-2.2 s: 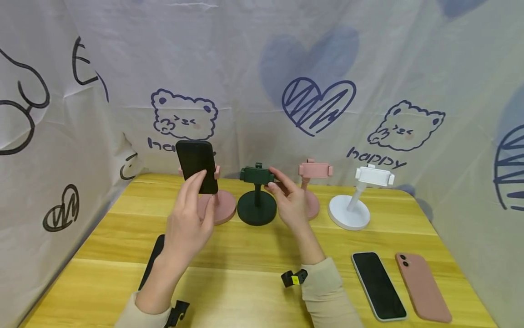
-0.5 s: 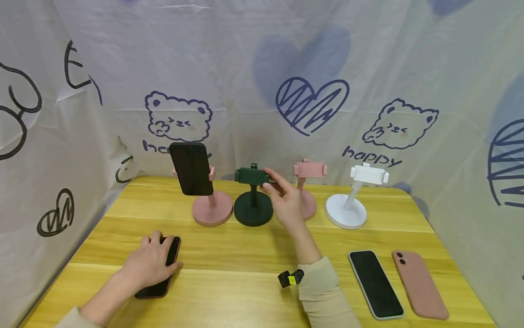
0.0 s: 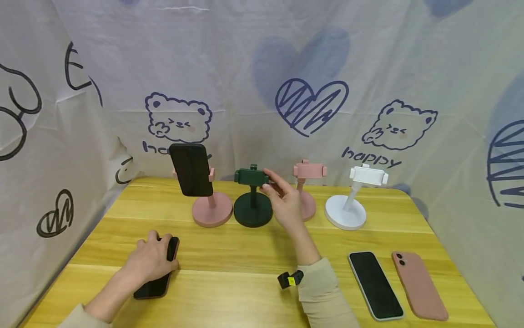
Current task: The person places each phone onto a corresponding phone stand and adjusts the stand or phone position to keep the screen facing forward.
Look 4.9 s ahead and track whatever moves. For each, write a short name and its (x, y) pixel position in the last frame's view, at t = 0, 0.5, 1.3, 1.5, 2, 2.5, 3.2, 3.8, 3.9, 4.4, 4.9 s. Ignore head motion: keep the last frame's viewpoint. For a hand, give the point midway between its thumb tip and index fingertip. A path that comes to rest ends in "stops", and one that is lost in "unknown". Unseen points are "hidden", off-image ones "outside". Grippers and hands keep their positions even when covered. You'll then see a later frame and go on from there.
black phone with purple edge: (157, 268) (164, 260) (188, 236) (199, 225) (222, 204) (231, 189) (233, 186) (239, 187) (240, 186) (243, 194) (244, 195)
left hand: (178, 245) (184, 238) (209, 224) (219, 219) (236, 207) (246, 199) (248, 201) (254, 198) (254, 192) (243, 189) (245, 196)

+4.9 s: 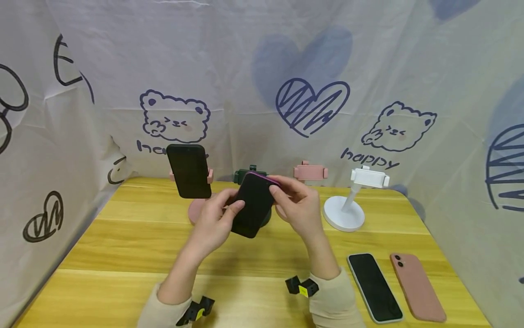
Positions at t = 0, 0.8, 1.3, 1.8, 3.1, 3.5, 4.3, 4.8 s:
black phone with purple edge: (253, 205) (252, 195) (262, 187) (273, 178) (262, 148) stops
left hand: (245, 198) (243, 189) (230, 168) (240, 172) stops
right hand: (269, 183) (258, 193) (269, 188) (279, 178) (267, 149) (266, 151) stops

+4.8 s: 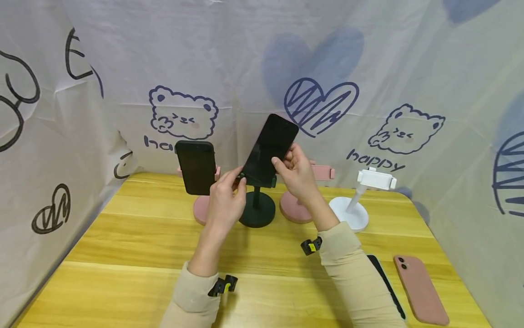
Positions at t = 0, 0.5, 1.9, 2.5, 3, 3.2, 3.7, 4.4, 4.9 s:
black phone with purple edge: (270, 149) (269, 150) (262, 151) (262, 152) (262, 153) (262, 155) (262, 156) stops

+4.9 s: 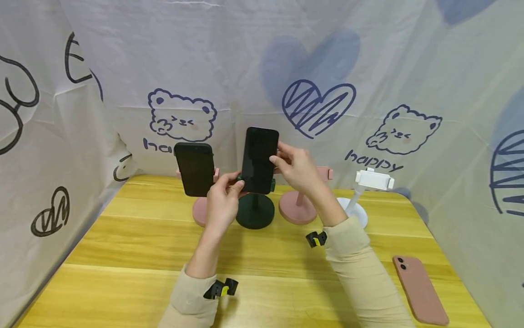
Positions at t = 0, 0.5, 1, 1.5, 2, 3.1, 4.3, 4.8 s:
black phone with purple edge: (260, 160) (259, 163) (258, 165) (258, 166) (258, 168) (257, 175) stops
right hand: (271, 151) (270, 154) (269, 155) (269, 156) (269, 159) (268, 167) (276, 168) (302, 166)

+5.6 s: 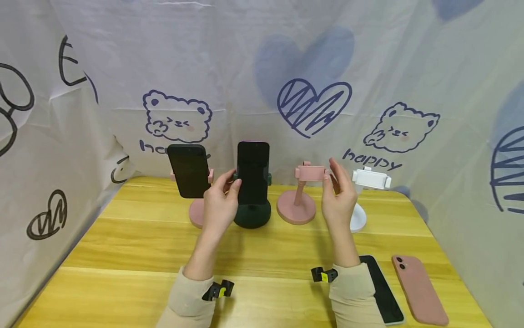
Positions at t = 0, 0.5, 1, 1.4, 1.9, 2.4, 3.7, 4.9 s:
pink phone stand: (300, 190) (300, 190) (301, 191) (299, 196) (298, 200) (297, 200) stops
left hand: (237, 175) (239, 168) (247, 167) (263, 170) (287, 180) stops
right hand: (324, 167) (320, 169) (320, 171) (316, 177) (314, 182) (314, 181) (315, 182) (343, 244)

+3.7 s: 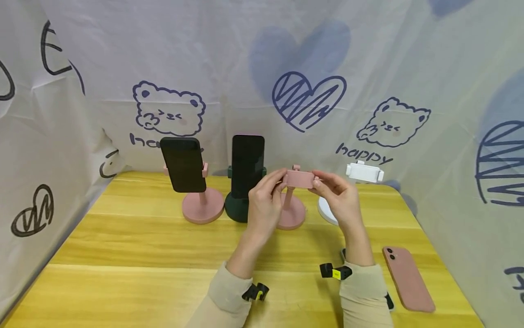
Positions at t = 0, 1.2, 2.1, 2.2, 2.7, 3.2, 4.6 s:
phone in light blue case: (389, 300) (389, 300) (368, 287) (368, 287) (360, 279) (345, 252) (308, 189)
right hand: (309, 177) (337, 238) (342, 255) (342, 255) (340, 251) (330, 228) (294, 185)

